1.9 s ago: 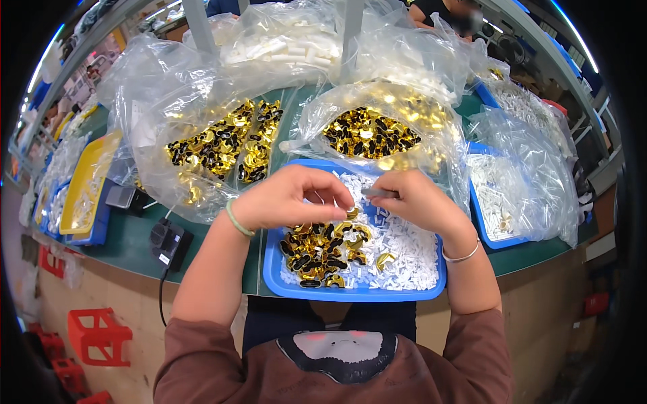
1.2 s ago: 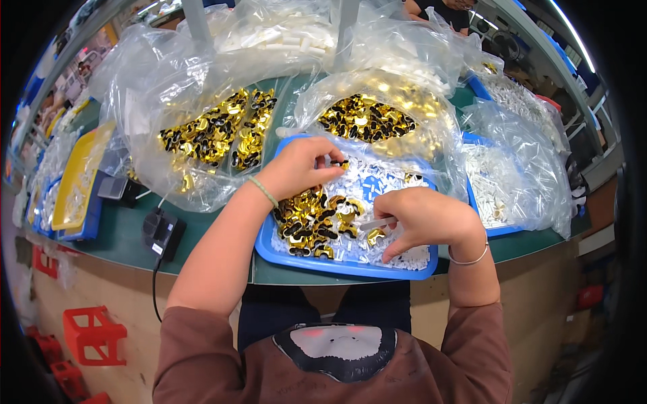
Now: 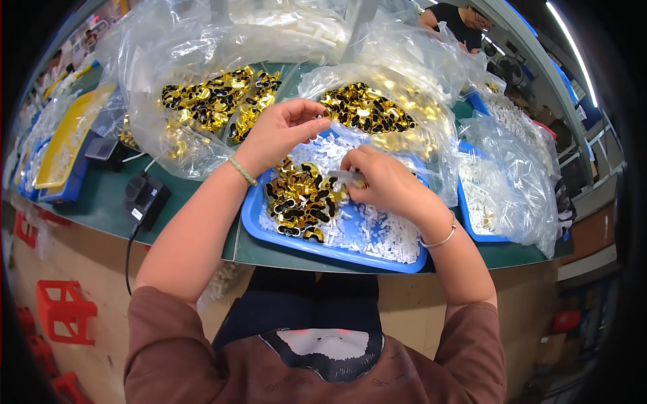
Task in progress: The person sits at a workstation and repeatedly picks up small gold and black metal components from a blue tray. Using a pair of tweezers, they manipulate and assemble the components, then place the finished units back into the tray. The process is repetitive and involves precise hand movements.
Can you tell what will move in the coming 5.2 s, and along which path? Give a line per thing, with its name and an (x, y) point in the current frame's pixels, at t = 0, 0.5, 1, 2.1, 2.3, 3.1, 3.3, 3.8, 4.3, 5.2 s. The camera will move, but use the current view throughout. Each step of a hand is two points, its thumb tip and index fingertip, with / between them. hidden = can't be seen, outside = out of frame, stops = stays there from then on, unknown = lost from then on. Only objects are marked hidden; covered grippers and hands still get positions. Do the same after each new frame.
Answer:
metal tweezers: (349, 177) (373, 235) (363, 238) (359, 183) (365, 180) (362, 190) (362, 180) (360, 190) (362, 176) (386, 143)
small gold and black component: (327, 114) (329, 126) (329, 124) (341, 130) (342, 134) (339, 137) (341, 139) (340, 142) (342, 144) (351, 150)
left hand: (327, 124)/(327, 115) (328, 135)/(333, 123) (331, 134)/(336, 122) (336, 133)/(342, 126) (337, 134)/(344, 129) (337, 133)/(345, 128) (338, 135)/(347, 131) (340, 138)/(348, 134) (340, 139)/(348, 135) (346, 152)/(353, 143)
right hand: (350, 194)/(347, 166) (381, 239)/(376, 229) (371, 244)/(361, 236) (362, 195)/(363, 181) (366, 199)/(366, 182) (367, 200)/(365, 191) (364, 192)/(365, 183) (364, 200)/(361, 190) (361, 187)/(361, 181) (366, 159)/(364, 154)

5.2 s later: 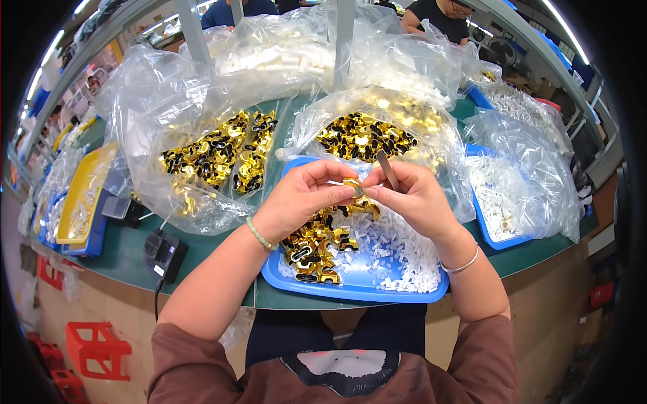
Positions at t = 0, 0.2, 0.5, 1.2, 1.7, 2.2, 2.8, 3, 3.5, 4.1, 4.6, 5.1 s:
metal tweezers: (389, 173) (389, 172) (388, 175) (391, 173) (390, 179) (390, 192) (394, 179) (396, 176) (392, 173) (376, 185) stops
small gold and black component: (354, 187) (356, 191) (357, 196) (357, 190) (358, 197) (340, 168) (347, 178) (355, 184) (358, 183) (355, 191) stops
left hand: (350, 189)/(356, 177) (351, 193)/(357, 181) (353, 199)/(360, 185) (352, 195)/(357, 182) (354, 200)/(359, 186) (341, 173)/(348, 158) (340, 178)/(351, 170) (347, 186)/(357, 174) (350, 186)/(361, 171) (360, 201)/(368, 175) stops
right hand: (371, 193)/(369, 187) (371, 194)/(367, 190) (372, 200)/(368, 197) (372, 196)/(366, 192) (372, 200)/(368, 198) (386, 203)/(387, 195) (387, 189)/(391, 186) (387, 186)/(391, 185) (380, 181)/(383, 176) (371, 195)/(372, 186) stops

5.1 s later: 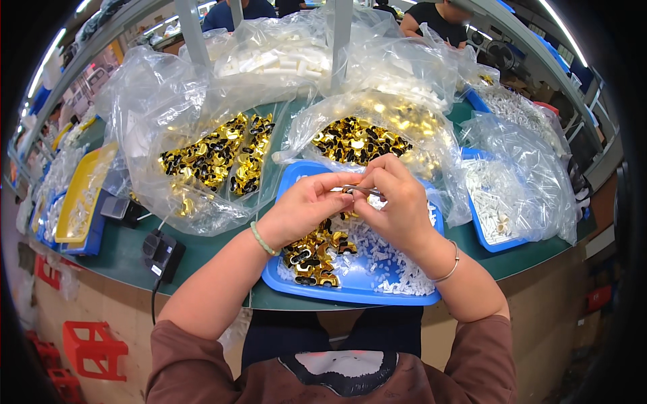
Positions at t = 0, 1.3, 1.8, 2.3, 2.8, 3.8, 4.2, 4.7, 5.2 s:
metal tweezers: (368, 191) (363, 204) (402, 183) (399, 177) (395, 182) (400, 168) (385, 180) (387, 180) (370, 182)
left hand: (353, 199)/(364, 180) (340, 191)/(352, 184) (341, 185)/(354, 181) (334, 177)/(348, 171) (340, 185)/(353, 177) (347, 188)/(354, 185) (343, 181)/(352, 176) (345, 182)/(357, 177) (347, 185)/(363, 176)
right hand: (360, 198)/(370, 190) (356, 205)/(362, 188) (397, 163)/(389, 174) (379, 185)/(386, 177) (369, 189)/(380, 182) (388, 163)/(387, 166) (363, 187)/(365, 180) stops

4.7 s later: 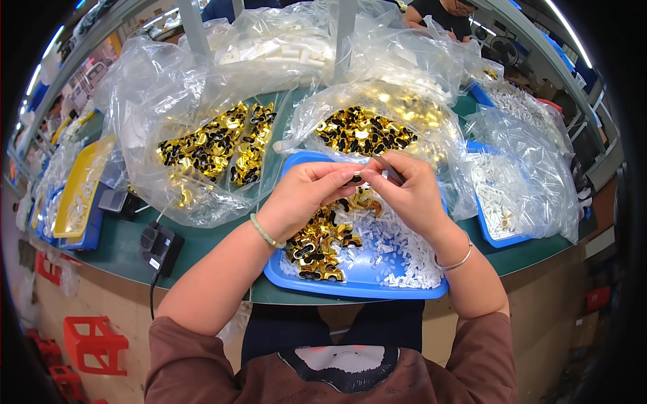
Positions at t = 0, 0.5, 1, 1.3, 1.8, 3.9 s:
metal tweezers: (391, 171) (374, 173) (375, 173) (373, 173) (374, 173) (398, 151)
small gold and black component: (356, 179) (356, 180) (354, 178) (355, 177) (355, 177) (336, 164)
left hand: (349, 172)/(361, 168) (351, 175)/(366, 166) (348, 181)/(361, 168) (352, 180)/(360, 167) (352, 182)/(358, 170) (331, 164)/(341, 156)
right hand: (368, 177)/(371, 176) (369, 181)/(371, 175) (367, 182)/(372, 178) (366, 182)/(372, 177) (365, 183)/(372, 179) (398, 153)/(393, 147)

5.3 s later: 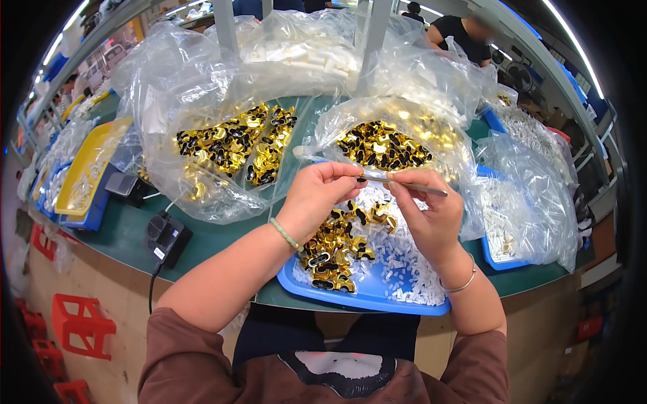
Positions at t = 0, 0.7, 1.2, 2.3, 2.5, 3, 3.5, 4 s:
metal tweezers: (404, 185) (406, 188) (406, 198) (399, 204) (400, 202) (400, 198) (404, 192) (407, 189)
right hand: (393, 185)/(397, 177) (392, 189)/(397, 179) (395, 195)/(399, 189) (386, 203)/(387, 194) (387, 201)/(389, 193) (388, 197)/(390, 188) (391, 193)/(395, 184) (404, 186)/(404, 181)

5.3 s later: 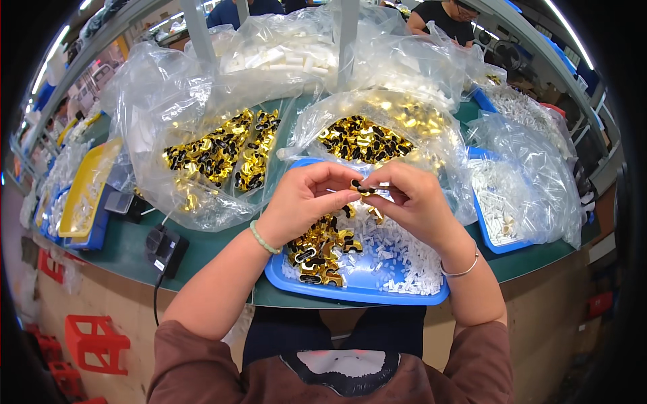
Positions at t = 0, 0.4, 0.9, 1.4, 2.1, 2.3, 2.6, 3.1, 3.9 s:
metal tweezers: (385, 188) (384, 189) (379, 194) (373, 223) (392, 188) (398, 178) (391, 183) (389, 187) (389, 194)
small gold and black component: (362, 188) (355, 184) (347, 187) (344, 170) (349, 183) (356, 184) (357, 187) (355, 187) (357, 196)
left hand: (354, 196)/(358, 182) (352, 196)/(356, 182) (345, 201)/(361, 178) (338, 172)/(352, 159) (344, 181)/(354, 169) (349, 180)/(362, 170) (351, 182)/(365, 177) (349, 178)/(365, 182) (353, 188)/(364, 191)
right hand: (371, 202)/(373, 188) (375, 196)/(375, 184) (381, 209)/(380, 199) (380, 237)/(381, 229) (376, 200)/(372, 193) (375, 188)/(374, 183) (371, 191)/(371, 188) (372, 193)/(372, 185) (369, 201)/(375, 194)

